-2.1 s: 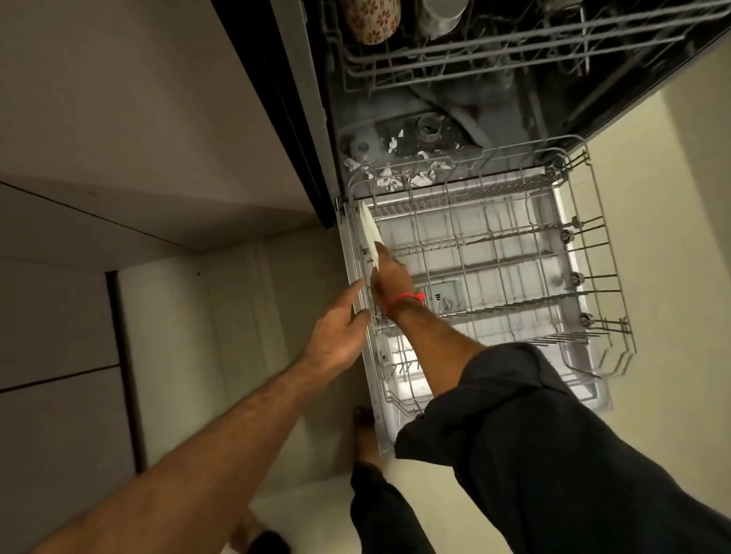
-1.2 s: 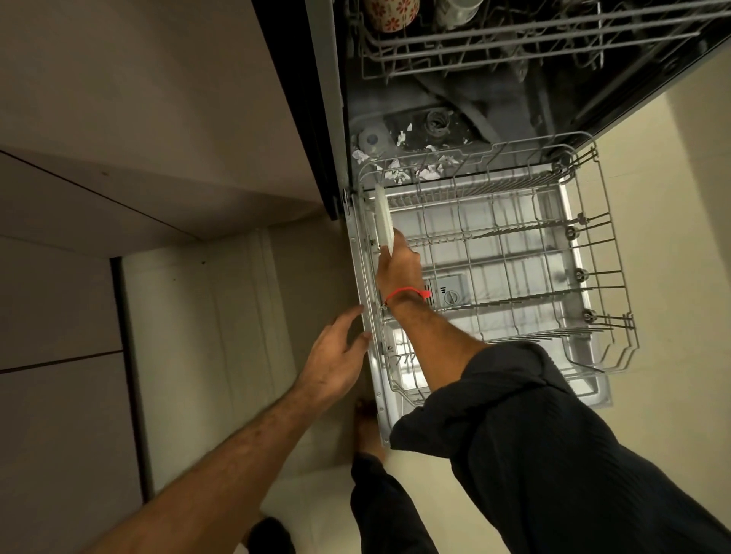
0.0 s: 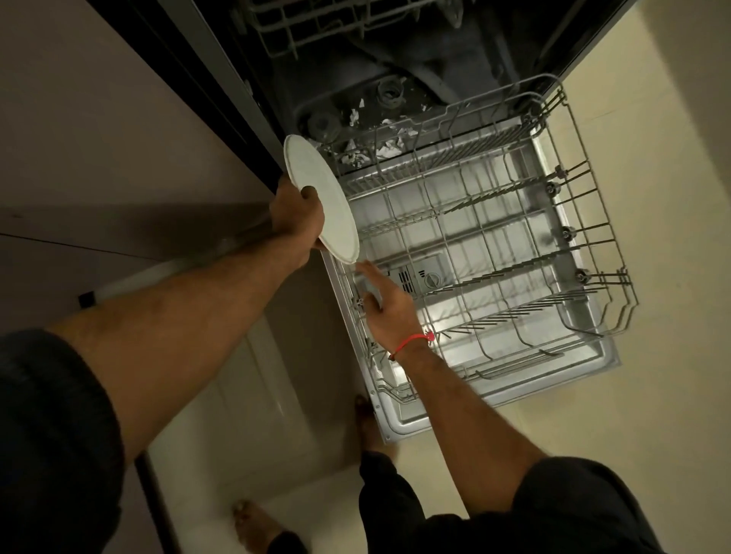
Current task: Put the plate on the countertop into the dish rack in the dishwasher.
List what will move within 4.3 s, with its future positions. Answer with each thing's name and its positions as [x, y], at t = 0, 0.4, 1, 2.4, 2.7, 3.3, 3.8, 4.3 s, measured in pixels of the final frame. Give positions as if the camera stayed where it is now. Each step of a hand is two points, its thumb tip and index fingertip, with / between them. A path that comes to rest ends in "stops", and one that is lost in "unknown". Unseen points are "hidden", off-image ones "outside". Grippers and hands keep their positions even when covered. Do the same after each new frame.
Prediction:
white round plate: [322, 199] [332, 201] [339, 214] hidden hidden hidden hidden hidden
left hand: [304, 191]/[291, 179] [318, 193]/[307, 182] [349, 209]/[302, 179] unknown
right hand: [371, 296]/[360, 262] [380, 302]/[369, 266] [390, 311]/[381, 274] unknown

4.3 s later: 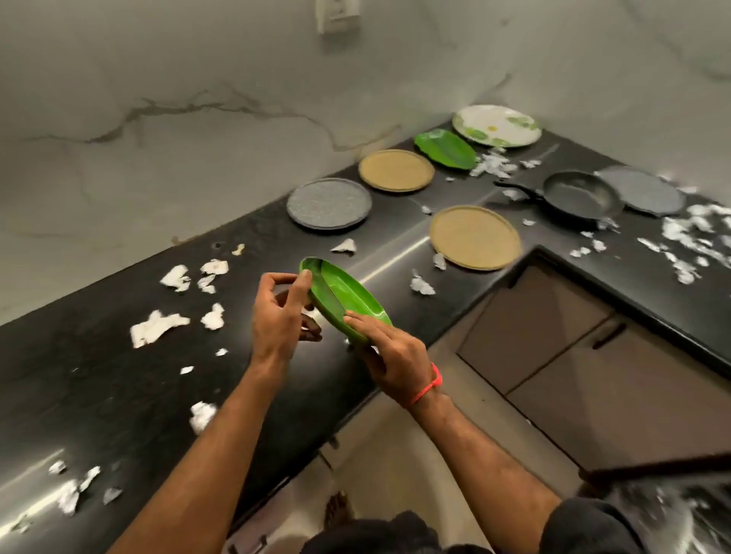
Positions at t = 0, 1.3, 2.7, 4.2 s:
round green plate: [346, 299] outside outside outside
left hand: [315, 276]/[313, 280] outside outside [445, 289]/[450, 277]
right hand: [369, 338]/[361, 314] outside outside [498, 277]/[494, 268]

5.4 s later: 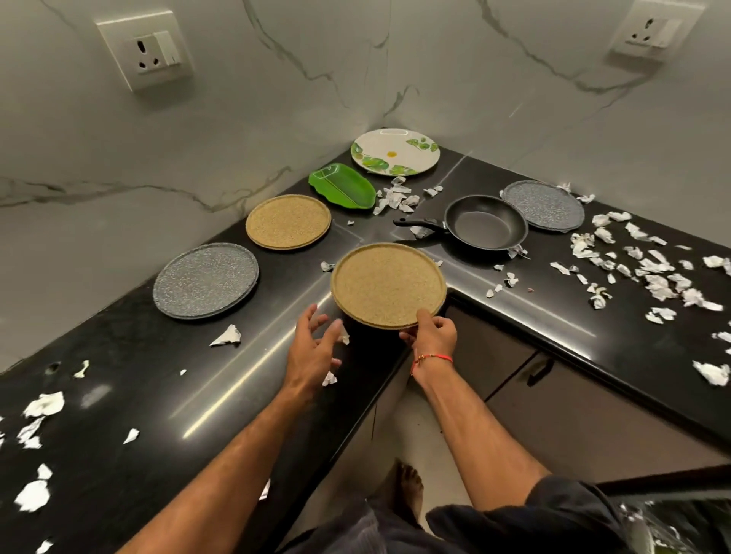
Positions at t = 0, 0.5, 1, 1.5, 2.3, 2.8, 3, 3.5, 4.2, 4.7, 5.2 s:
tan speckled plate: [388, 284] [425, 398] outside outside outside outside stops
left hand: [339, 320]/[315, 304] [407, 402]/[401, 367] outside outside outside outside outside outside [419, 363]/[428, 347] [431, 275]/[434, 259] [275, 293]/[269, 281]
right hand: [417, 317]/[424, 325] [453, 475]/[479, 443] outside outside outside outside outside outside [475, 353]/[465, 336] [462, 272]/[454, 262] [329, 271]/[320, 265]

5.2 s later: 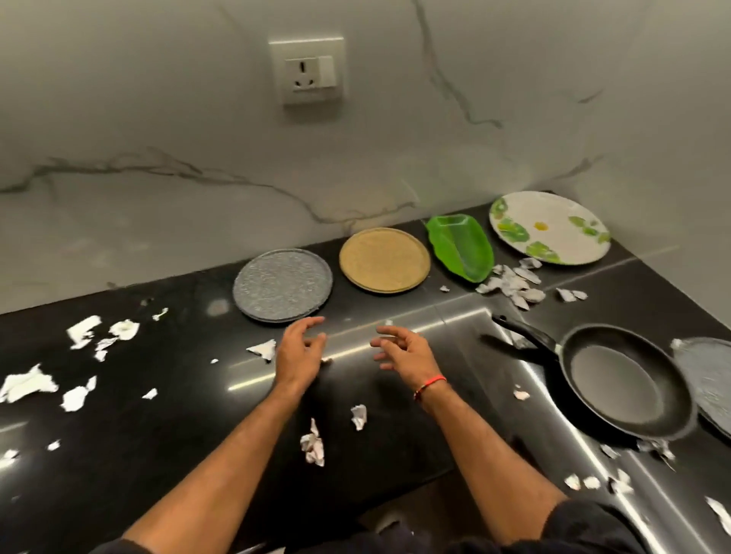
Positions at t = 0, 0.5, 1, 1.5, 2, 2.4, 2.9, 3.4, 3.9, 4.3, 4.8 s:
gray speckled plate: [283, 286] [279, 284] [315, 289] outside hidden hidden hidden outside outside outside outside
left hand: [316, 336]/[318, 320] [247, 297]/[230, 298] [280, 320]/[275, 311] outside outside unknown
right hand: [379, 341]/[373, 330] [309, 299]/[330, 298] [361, 309]/[359, 295] outside unknown

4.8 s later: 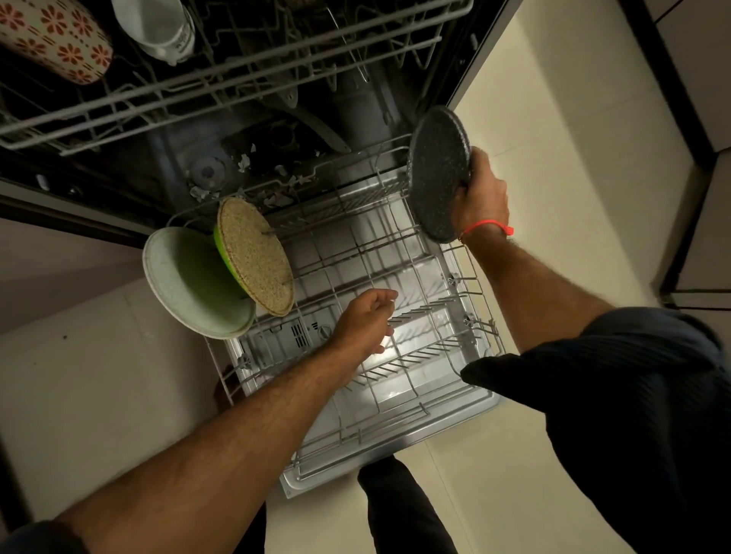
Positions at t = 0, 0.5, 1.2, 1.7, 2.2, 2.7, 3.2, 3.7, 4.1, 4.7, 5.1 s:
gray speckled plate: [439, 175] [434, 196] [436, 189] stops
left hand: [389, 299]/[398, 291] [395, 299]/[403, 293] [395, 332]/[405, 315] unknown
right hand: [458, 189]/[462, 156] [457, 209]/[461, 162] [439, 296]/[422, 268] outside unknown

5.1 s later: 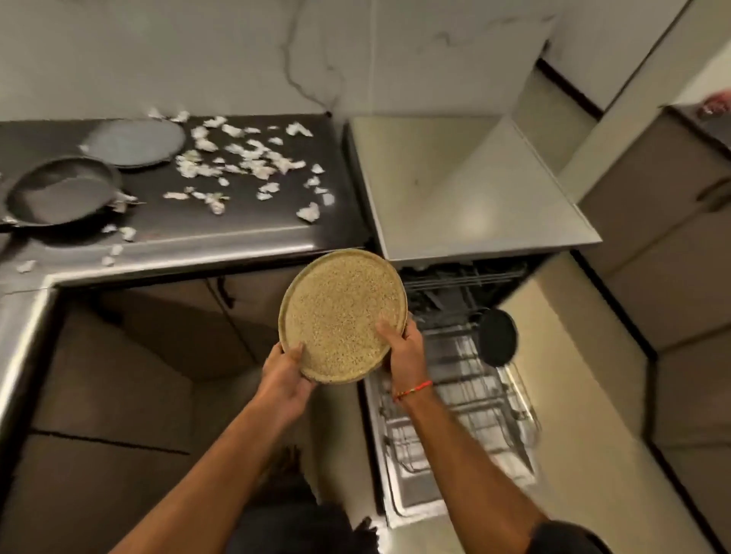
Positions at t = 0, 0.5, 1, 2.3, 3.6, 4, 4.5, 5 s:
tan speckled plate: [343, 315] [478, 346] [512, 328] [491, 341] [480, 355] [480, 355] hidden hidden
left hand: [303, 346]/[304, 337] [459, 376]/[455, 386] [495, 354]/[485, 347] [483, 392]/[485, 387] [257, 455]/[259, 438] [67, 445]/[63, 423] outside outside
right hand: [374, 325]/[377, 306] [489, 372]/[497, 352] [524, 349]/[520, 338] [496, 351]/[499, 337] [296, 419]/[282, 409] [112, 393]/[89, 381] [41, 258]/[27, 240] [68, 216]/[61, 208]

